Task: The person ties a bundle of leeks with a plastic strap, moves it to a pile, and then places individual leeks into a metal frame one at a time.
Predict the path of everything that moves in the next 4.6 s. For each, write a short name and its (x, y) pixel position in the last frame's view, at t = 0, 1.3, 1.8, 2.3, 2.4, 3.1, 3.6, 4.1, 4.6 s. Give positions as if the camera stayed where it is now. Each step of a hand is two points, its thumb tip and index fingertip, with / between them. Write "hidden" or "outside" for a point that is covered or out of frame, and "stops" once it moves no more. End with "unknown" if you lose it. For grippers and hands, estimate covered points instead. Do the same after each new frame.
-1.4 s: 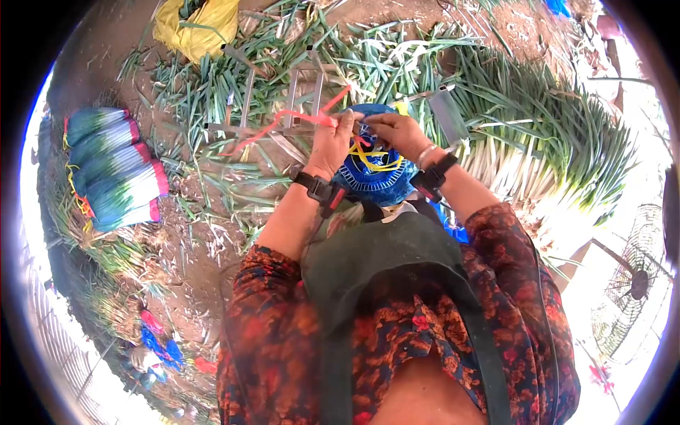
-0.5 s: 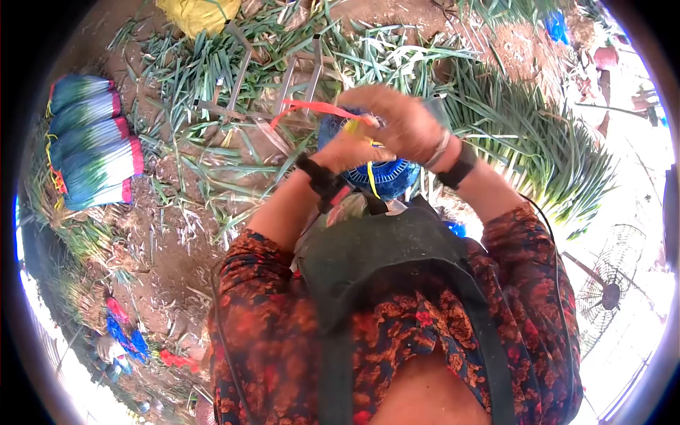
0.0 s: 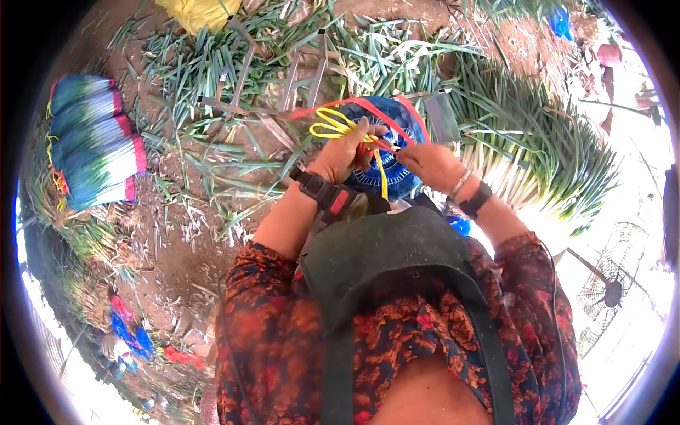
blue mesh bag of leeks: (377, 149) (372, 131) (350, 141) (324, 178) (322, 180) (313, 195) (311, 196) (167, 190) (122, 151)
red plastic strap: (385, 122) (415, 134) (363, 163) (324, 209) (324, 209) (351, 208) (272, 286) (156, 283) (103, 230)
yellow plastic strap: (340, 126) (341, 140) (285, 167) (252, 194) (249, 196) (234, 223) (221, 241) (103, 255) (73, 200)
left hand: (366, 121)/(386, 136) (298, 117)/(308, 116) (303, 163)/(303, 165) (257, 212)/(259, 208) (255, 212)/(257, 209) (252, 225)/(250, 219) (230, 250)/(228, 240) (97, 247)/(95, 235) (66, 190)/(68, 184)
right hand: (401, 160)/(401, 158) (446, 140)/(442, 137) (380, 162)/(399, 150) (387, 156)/(381, 155) (386, 144)/(385, 142) (392, 132)/(389, 141) (444, 113)/(439, 118) (368, 102)/(355, 108) (233, 54)/(235, 64)

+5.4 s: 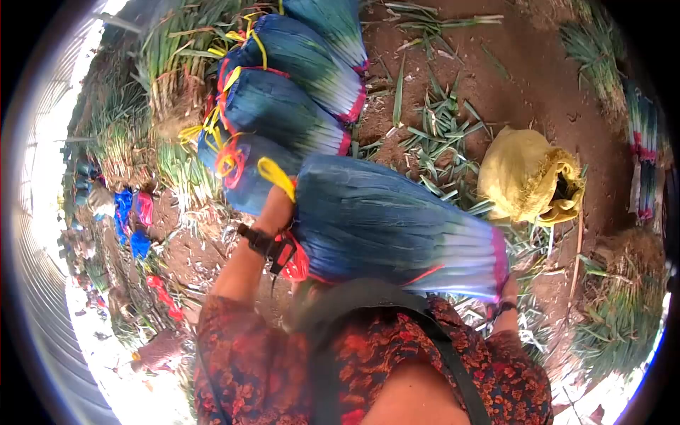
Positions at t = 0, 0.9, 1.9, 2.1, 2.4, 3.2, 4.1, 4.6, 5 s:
blue mesh bag of leeks: (391, 225) (335, 73) (369, 82) (331, 186) stops
red plastic strap: (293, 260) (305, 98) (326, 86) (307, 77) hidden hidden hidden hidden hidden
yellow plastic strap: (276, 177) (329, 54) (325, 61) (314, 41) hidden hidden hidden hidden hidden
left hand: (306, 186)/(313, 187) (318, 46)/(318, 49) (335, 93)/(333, 76) (311, 157)/(310, 153) (385, 124)/(380, 118) (431, 324)/(435, 315) (478, 382)/(476, 379) (477, 419)/(476, 414) outside/(455, 424)
right hand: (512, 270)/(502, 275) (381, 126)/(381, 123) (470, 307)/(465, 309) (442, 362)/(439, 360) (349, 381)/(347, 377) (291, 369)/(293, 368) (404, 411)/(404, 406) outside outside

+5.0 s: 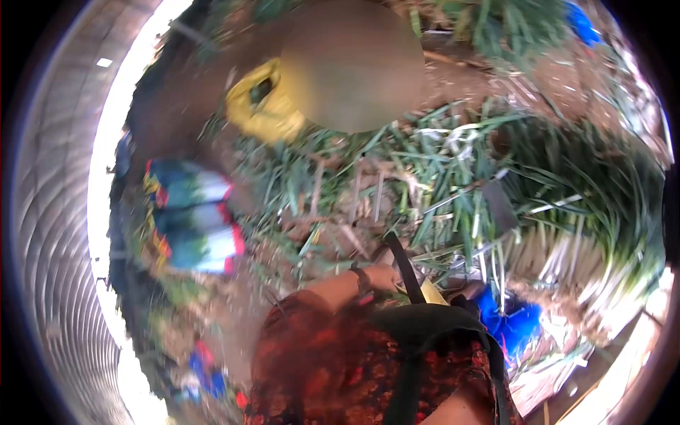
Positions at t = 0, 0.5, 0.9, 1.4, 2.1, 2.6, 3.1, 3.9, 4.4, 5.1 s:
metal frame: (377, 197) (377, 197) (386, 199) (386, 193) (394, 220) (387, 210) (387, 206) (381, 199) (376, 189) (374, 187)
left hand: (395, 293)/(389, 287) (401, 299)/(397, 299) (446, 266)/(444, 263) (447, 262)/(446, 257) (424, 241)/(422, 239) (395, 248)/(396, 256) (393, 231)/(396, 232) (379, 234)/(372, 235) (374, 223)/(369, 218) (369, 240)/(365, 237)
right hand: (479, 300)/(482, 300) (482, 285)/(483, 283) (515, 219)/(519, 213) (513, 215)/(515, 215) (497, 283)/(498, 285) (484, 262)/(488, 265) (475, 256)/(479, 260) (459, 222)/(463, 223) (444, 226)/(445, 226) (445, 227)/(445, 235)

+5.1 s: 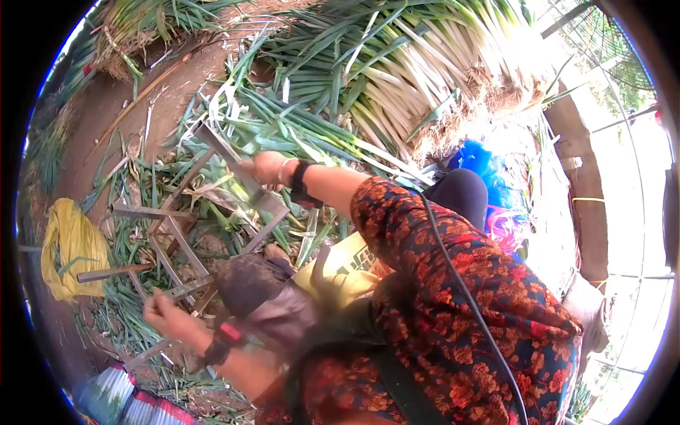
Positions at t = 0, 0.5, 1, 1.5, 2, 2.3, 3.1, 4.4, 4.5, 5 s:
leek: hidden hidden (363, 100) (319, 165) (267, 216) (285, 271) (274, 233) (226, 261) (223, 264) (223, 267)
leek: hidden hidden hidden hidden hidden hidden hidden (315, 168) (326, 165) (349, 140)
left hand: (156, 290)/(157, 293) (317, 162)/(313, 157) (308, 160)/(302, 159) (349, 166)/(351, 172) (125, 193)/(137, 182) (108, 303)/(107, 305) (250, 275)/(240, 240) (203, 282)/(200, 276) stops
right hand: (241, 169)/(260, 182) (416, 75)/(427, 71) (362, 145)/(371, 145) (352, 257)/(358, 253) (467, 262)/(464, 247) (512, 226)/(509, 216) (488, 244)/(487, 212) (292, 225)/(290, 224) (336, 190)/(335, 187) (375, 173)/(380, 167)

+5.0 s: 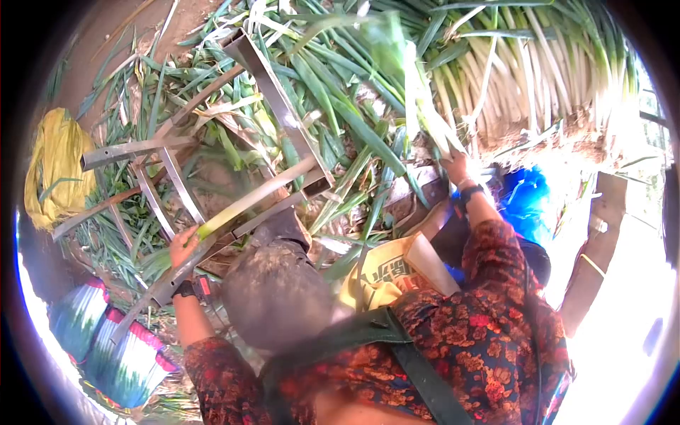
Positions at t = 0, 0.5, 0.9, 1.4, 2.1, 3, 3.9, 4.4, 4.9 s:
leek: (225, 218) (226, 212) (227, 213) (221, 222) (215, 224) (202, 236) (205, 231) (216, 222) (224, 217)
leek: (423, 106) (459, 61) (366, 71) (354, 92) stops
leek: hidden hidden hidden (462, 72) (369, 123) (194, 211) (196, 220) (212, 213) (223, 206)
left hand: (197, 238)/(194, 227) (199, 233)/(196, 221) (196, 235)/(194, 225) (196, 240)/(194, 230) (198, 237)/(193, 230) (192, 236)/(182, 235) (93, 231)/(99, 228) (189, 224)/(189, 221) (191, 215)/(189, 223)
right hand: (438, 159)/(445, 152) (462, 110)/(468, 106) (407, 122)/(412, 117) (477, 99)/(482, 101) (384, 204)/(385, 204) (236, 198)/(239, 178) (235, 209)/(252, 189) (234, 206)/(247, 190) (441, 122)/(441, 122)

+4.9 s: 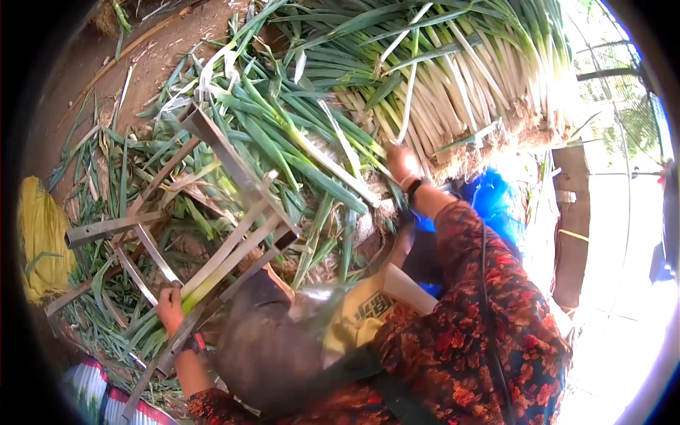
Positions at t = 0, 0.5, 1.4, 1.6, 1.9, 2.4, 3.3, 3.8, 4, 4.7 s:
leek: (207, 285) (209, 286) (195, 296) (197, 294) (194, 299) (201, 292) (201, 294) (198, 293) stops
leek: (204, 274) (203, 278) (192, 282) (193, 283) (191, 285) (196, 281) (195, 285) stops
leek: hidden (378, 100) (106, 305) (133, 297) (178, 274) (191, 272) (190, 273) (186, 275) (183, 280) (182, 280)
leek: hidden hidden hidden hidden hidden hidden (353, 128) (308, 132) (221, 181) (169, 274)
left hand: (175, 287)/(175, 295) (174, 289)/(175, 297) (174, 291)/(171, 289) (175, 291)/(171, 289) (175, 290)/(160, 281) (172, 286)/(170, 281) (170, 286)/(168, 284) (172, 286)/(169, 285) (171, 287)/(168, 288) (171, 287)/(160, 283)
right hand: (389, 155)/(389, 155) (382, 123)/(391, 120) (160, 322)/(145, 297) (162, 285)/(151, 272) (199, 264)/(196, 253) (283, 298)/(282, 290) (355, 189)/(369, 183) (324, 194)/(327, 197) (281, 277)/(276, 252) (188, 264)/(187, 250)

